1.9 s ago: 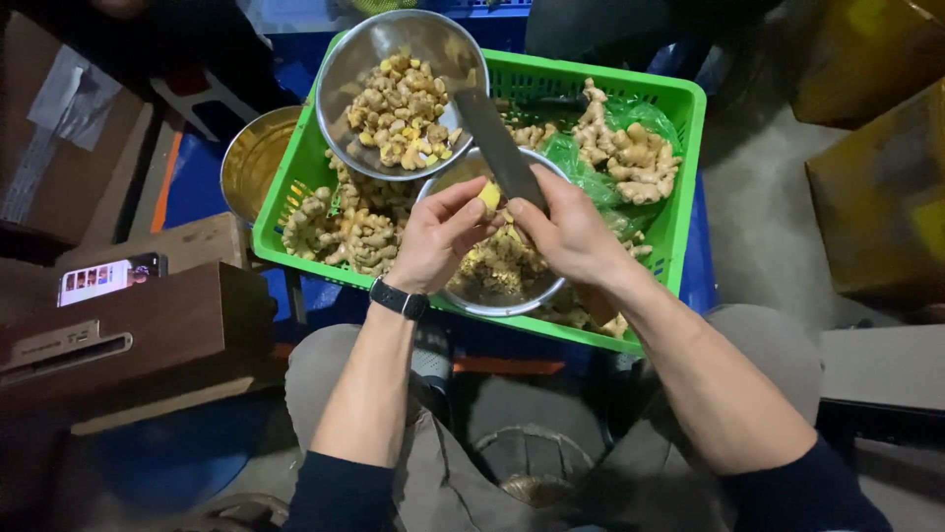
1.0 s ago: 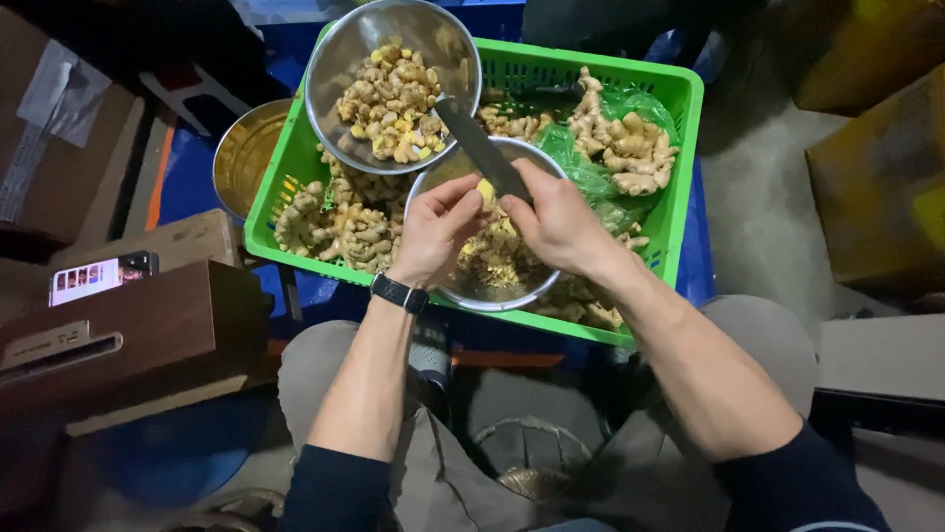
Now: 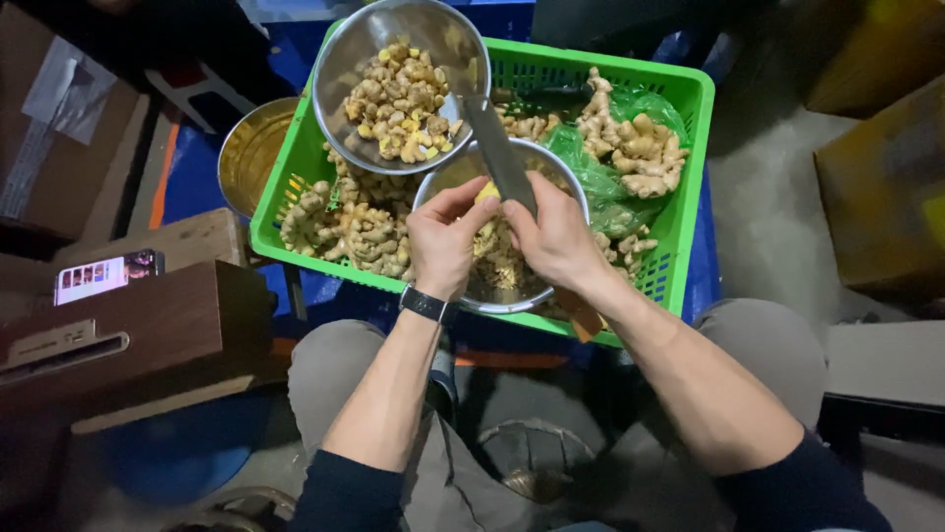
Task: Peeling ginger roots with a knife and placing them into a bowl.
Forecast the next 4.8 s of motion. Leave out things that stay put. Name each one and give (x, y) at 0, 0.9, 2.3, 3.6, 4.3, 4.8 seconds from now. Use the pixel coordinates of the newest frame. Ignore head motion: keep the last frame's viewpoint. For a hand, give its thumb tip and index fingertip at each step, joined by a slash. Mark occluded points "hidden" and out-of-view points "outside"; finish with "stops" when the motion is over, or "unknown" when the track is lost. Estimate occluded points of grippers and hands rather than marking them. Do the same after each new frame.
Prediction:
knife with wooden handle: (521, 201) (519, 198) (541, 183) (547, 189) (530, 216) (525, 208)
left hand: (498, 200)/(481, 178) (488, 193)/(473, 178) (480, 182)/(473, 160) (487, 184)/(476, 162) (499, 205)/(488, 178) (496, 208)/(483, 183)
right hand: (504, 204)/(500, 203) (505, 206)/(500, 186) (526, 184)/(519, 208) (535, 194)/(526, 162) (515, 203)/(505, 204) (504, 206)/(508, 187)

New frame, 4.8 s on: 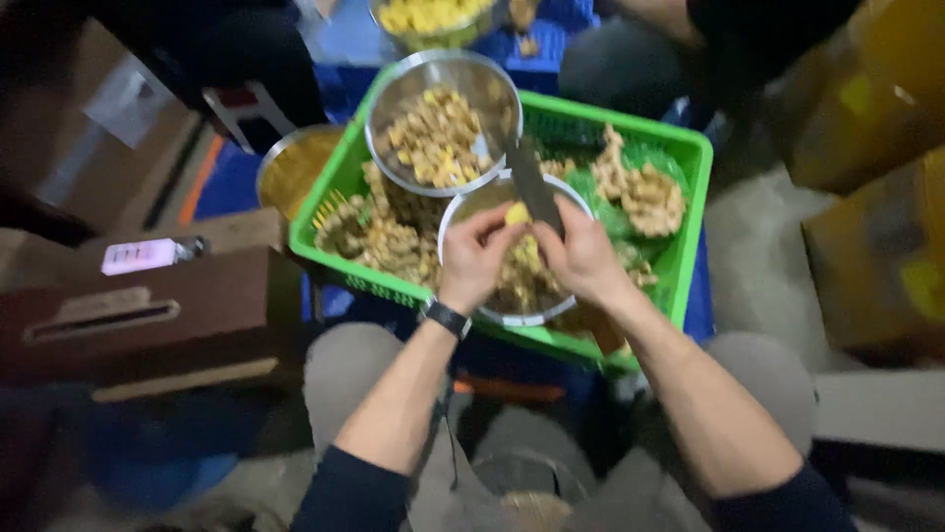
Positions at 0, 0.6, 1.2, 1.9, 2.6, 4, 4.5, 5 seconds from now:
left hand: (523, 225)/(513, 203) (521, 226)/(517, 202) (520, 229)/(517, 206) (521, 223)/(520, 201) (502, 224)/(501, 201) (514, 223)/(510, 217) (520, 227)/(514, 215) (512, 221)/(512, 201)
right hand: (531, 222)/(535, 208) (536, 230)/(538, 232) (533, 233)/(536, 218) (541, 219)/(544, 218) (551, 219)/(546, 239) (533, 240)/(534, 232) (539, 238)/(536, 227) (556, 223)/(554, 203)

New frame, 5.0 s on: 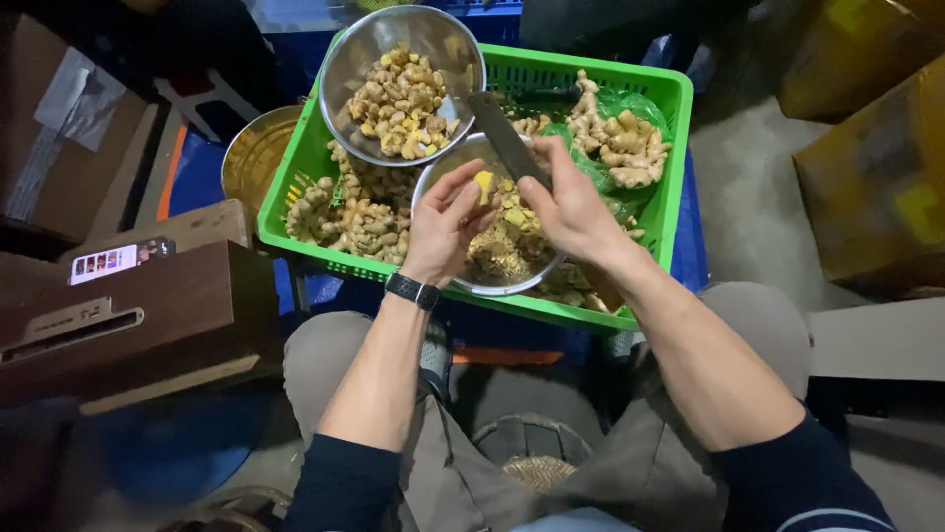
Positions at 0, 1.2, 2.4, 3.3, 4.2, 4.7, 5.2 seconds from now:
knife with wooden handle: (532, 180) (523, 186) (541, 178) (516, 189) (513, 195) (527, 188) (531, 198)
left hand: (479, 185)/(478, 164) (481, 189)/(481, 171) (476, 196)/(479, 165) (481, 197)/(487, 180) (488, 194)/(489, 177) (499, 203)/(498, 177) (499, 209)/(497, 175)
right hand: (523, 182)/(521, 161) (507, 197)/(507, 178) (528, 179)/(516, 167) (505, 202)/(506, 182) (501, 207)/(496, 178) (515, 201)/(518, 185) (515, 203)/(519, 199)

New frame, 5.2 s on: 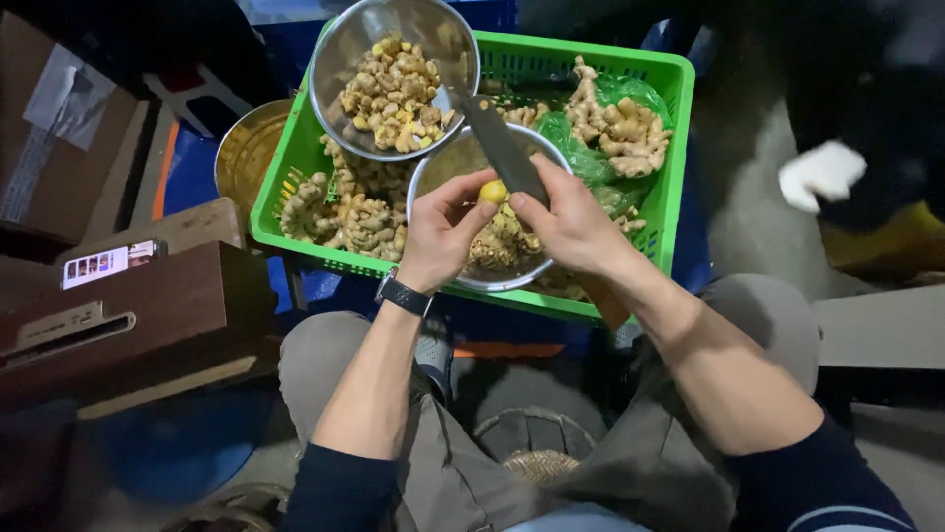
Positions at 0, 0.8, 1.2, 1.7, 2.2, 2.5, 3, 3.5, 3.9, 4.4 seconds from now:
knife with wooden handle: (530, 194) (542, 192) (563, 174) (544, 185) (527, 198) (540, 187) (542, 177) (540, 195) stops
small peeled yellow ginger piece: (492, 194) (493, 179) (507, 158) (503, 174) (487, 191) (485, 182) (469, 180) (450, 175) stops
left hand: (498, 204)/(495, 170) (498, 195)/(490, 165) (507, 171)/(502, 141) (510, 177)/(501, 155) (501, 206)/(476, 169) (489, 196)/(474, 161) (467, 176)/(463, 163) (445, 174)/(432, 159) (439, 174)/(441, 146) (449, 170)/(446, 146)
right hand: (514, 198)/(517, 194) (511, 200)/(517, 178) (538, 177)/(545, 167) (527, 188)/(515, 162) (513, 203)/(506, 193) (530, 191)/(521, 174) (524, 178)/(539, 208) (515, 207)/(511, 199) (517, 232)/(515, 163) (529, 209)/(525, 175)

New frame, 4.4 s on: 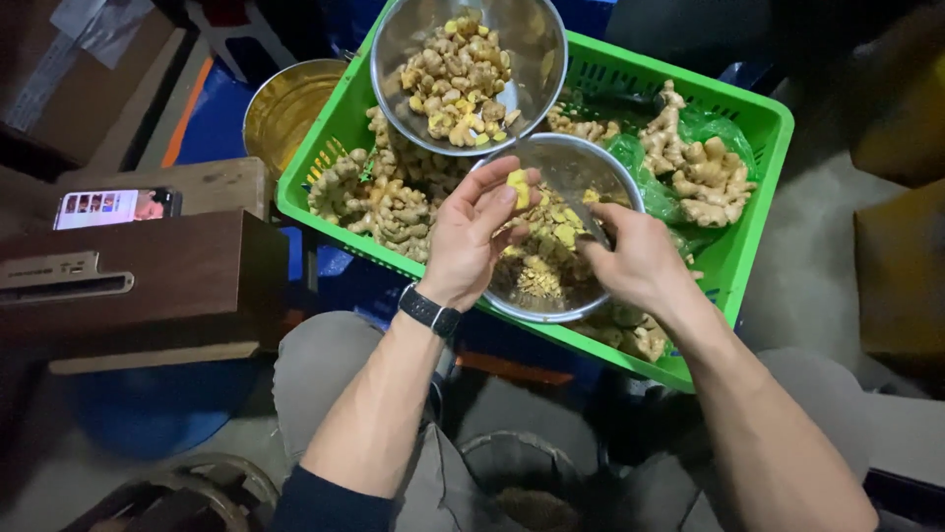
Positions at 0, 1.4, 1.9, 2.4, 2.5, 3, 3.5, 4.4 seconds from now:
knife with wooden handle: (598, 236) (577, 229) (584, 226) (585, 227) (585, 234) (584, 227) (578, 231) (611, 219)
small peeled yellow ginger piece: (518, 188) (540, 224) (546, 226) (550, 229) (542, 225) (549, 228) (537, 224) (540, 218)
left hand: (514, 191)/(514, 161) (541, 219)/(536, 206) (551, 227)/(544, 210) (558, 236)/(548, 207) (547, 230)/(535, 203) (556, 235)/(546, 204) (529, 218)/(532, 202) (543, 226)/(543, 196)
right hand: (585, 246)/(586, 206) (562, 233)/(556, 216) (569, 233)/(571, 221) (573, 234)/(569, 221) (570, 241)/(562, 223) (567, 230)/(570, 218) (560, 241)/(558, 219) (600, 220)/(598, 247)

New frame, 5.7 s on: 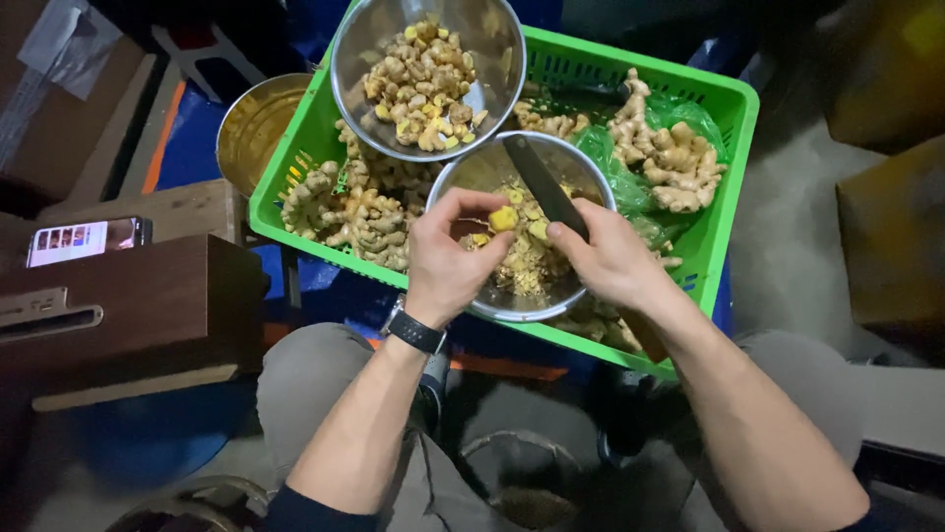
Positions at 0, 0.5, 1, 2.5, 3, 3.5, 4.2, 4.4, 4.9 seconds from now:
knife with wooden handle: (570, 225) (561, 227) (577, 236) (600, 237) (594, 247) (580, 244) (664, 247) (664, 228) (623, 223)
small peeled yellow ginger piece: (502, 219) (517, 214) (499, 180) hidden hidden hidden hidden hidden hidden
left hand: (516, 234)/(501, 201) (527, 228)/(508, 192) (507, 189)/(493, 160) (495, 201)/(488, 183) (494, 220)/(495, 214) (536, 291)/(585, 232) (483, 256)/(503, 191) (516, 257)/(531, 183) (534, 258)/(577, 210)
right hand: (545, 232)/(550, 229) (537, 229)/(534, 230) (550, 245)/(561, 205) (577, 269)/(587, 174) (589, 273)/(599, 179) (584, 283)/(607, 176) (674, 281)/(695, 170) (659, 255)/(620, 209) (634, 228)/(635, 259)

